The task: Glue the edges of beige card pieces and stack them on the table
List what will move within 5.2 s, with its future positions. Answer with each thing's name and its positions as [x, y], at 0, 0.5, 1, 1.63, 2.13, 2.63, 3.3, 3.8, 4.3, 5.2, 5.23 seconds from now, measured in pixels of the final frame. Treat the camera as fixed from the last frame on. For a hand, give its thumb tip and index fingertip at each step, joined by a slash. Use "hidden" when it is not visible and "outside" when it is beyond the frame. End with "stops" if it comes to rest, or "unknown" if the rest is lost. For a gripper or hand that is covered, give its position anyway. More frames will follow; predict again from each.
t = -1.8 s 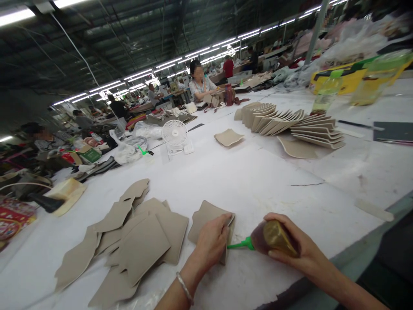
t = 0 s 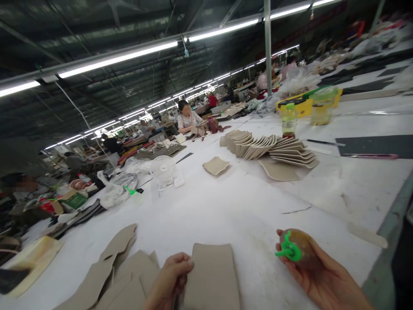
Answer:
glue bottle with green nozzle: [298, 248] [298, 247] [298, 247] [298, 246] [296, 245] [294, 246] [297, 245] [287, 251] [276, 258] [242, 272] [240, 273]
beige card piece: [212, 277] [214, 168] [217, 167] stops
beige card piece: [126, 298] hidden hidden hidden hidden [206, 308] outside outside outside outside outside
left hand: [194, 260]/[189, 265] [210, 174]/[212, 176] [226, 177]/[229, 179] unknown

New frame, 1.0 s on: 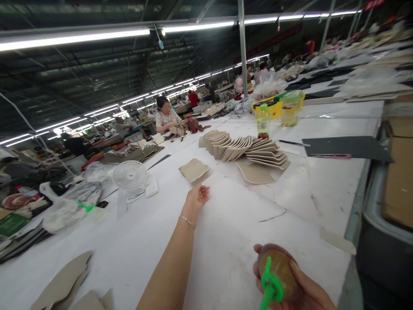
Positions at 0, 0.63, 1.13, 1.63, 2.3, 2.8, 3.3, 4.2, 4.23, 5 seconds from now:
glue bottle with green nozzle: [275, 270] [275, 270] [273, 271] [271, 270] [273, 262] [263, 275] [251, 292] outside outside outside
right hand: [287, 261]/[270, 247] [283, 256]/[261, 250] [283, 259]/[261, 255] [281, 255]/[259, 256] [279, 249]/[258, 244] unknown

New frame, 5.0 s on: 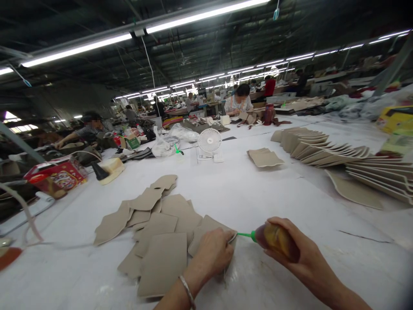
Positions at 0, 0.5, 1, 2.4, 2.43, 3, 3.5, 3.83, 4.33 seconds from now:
glue bottle with green nozzle: [275, 240] [277, 246] [274, 247] [277, 264] [275, 269] [279, 251] [281, 238] [283, 243] [320, 233]
beige card piece: [212, 240] [213, 240] [211, 241] [212, 243] [212, 243] [213, 241] [215, 239] [216, 239] [242, 238]
left hand: [227, 247]/[234, 247] [226, 246]/[234, 247] [226, 246]/[235, 242] [227, 245]/[233, 236] [227, 245]/[233, 236] [227, 245]/[234, 235] [227, 244]/[235, 236] [226, 244]/[232, 234] [211, 229]/[211, 229]
right hand: [268, 247]/[271, 225] [268, 250]/[271, 228] [271, 252]/[272, 230] [273, 270]/[272, 243] [273, 273]/[271, 245] [275, 258]/[276, 236] [276, 246]/[279, 226] [284, 244]/[278, 228] [326, 228]/[317, 220]

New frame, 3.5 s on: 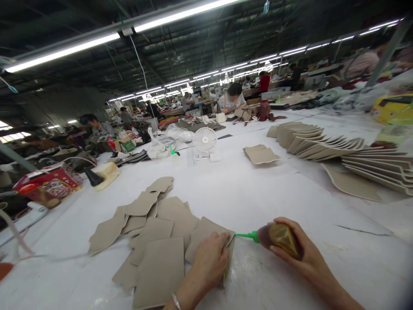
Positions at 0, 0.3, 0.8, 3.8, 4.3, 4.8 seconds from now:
glue bottle with green nozzle: [279, 239] [281, 243] [319, 231] stops
beige card piece: [210, 245] [210, 245] [227, 243] [276, 171] stops
beige card piece: [159, 272] [159, 272] [159, 272] [231, 283] [214, 248] [253, 270]
left hand: [224, 247]/[232, 237] [223, 247]/[230, 236] [208, 232]/[209, 231] [241, 303]/[237, 265] [213, 248]/[218, 262] [237, 246]/[238, 248]
right hand: [273, 247]/[277, 226] [282, 245]/[276, 227] [324, 225]/[314, 218] [324, 228]/[310, 221] [325, 229]/[311, 220] [328, 225]/[312, 217]

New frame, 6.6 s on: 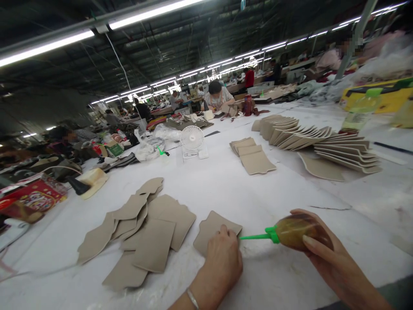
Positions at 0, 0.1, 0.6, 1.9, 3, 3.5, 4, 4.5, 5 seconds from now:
glue bottle with green nozzle: [300, 233] [298, 234] [281, 236] [284, 244] [282, 256] [281, 266] [285, 235] [287, 233] [289, 239]
left hand: [232, 250]/[234, 241] [229, 245]/[236, 237] [229, 242]/[240, 235] [232, 241]/[239, 234] [233, 242]/[240, 229] stops
right hand: [301, 235]/[296, 213] [296, 240]/[295, 215] [271, 244]/[275, 218] [279, 244]/[282, 223] [278, 261]/[278, 238] [279, 268]/[276, 240] [281, 240]/[285, 221] [282, 238]/[286, 219] [285, 239]/[289, 221]

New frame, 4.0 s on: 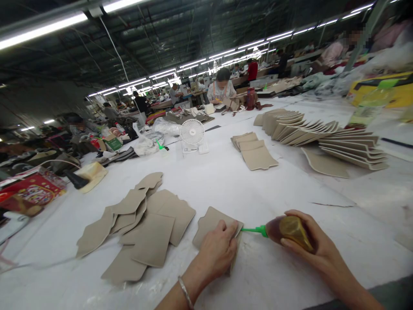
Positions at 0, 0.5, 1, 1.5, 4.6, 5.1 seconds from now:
glue bottle with green nozzle: [288, 232] [289, 231] [292, 237] [297, 232] hidden hidden
beige card piece: [217, 232] [217, 234] [218, 233] [219, 236] [269, 160] [269, 160]
beige card piece: [149, 181] [149, 181] [149, 181] [149, 181] hidden [164, 187]
right hand: [283, 237]/[287, 218] [285, 235]/[289, 216] [287, 236]/[292, 218] [302, 230]/[290, 217] unknown

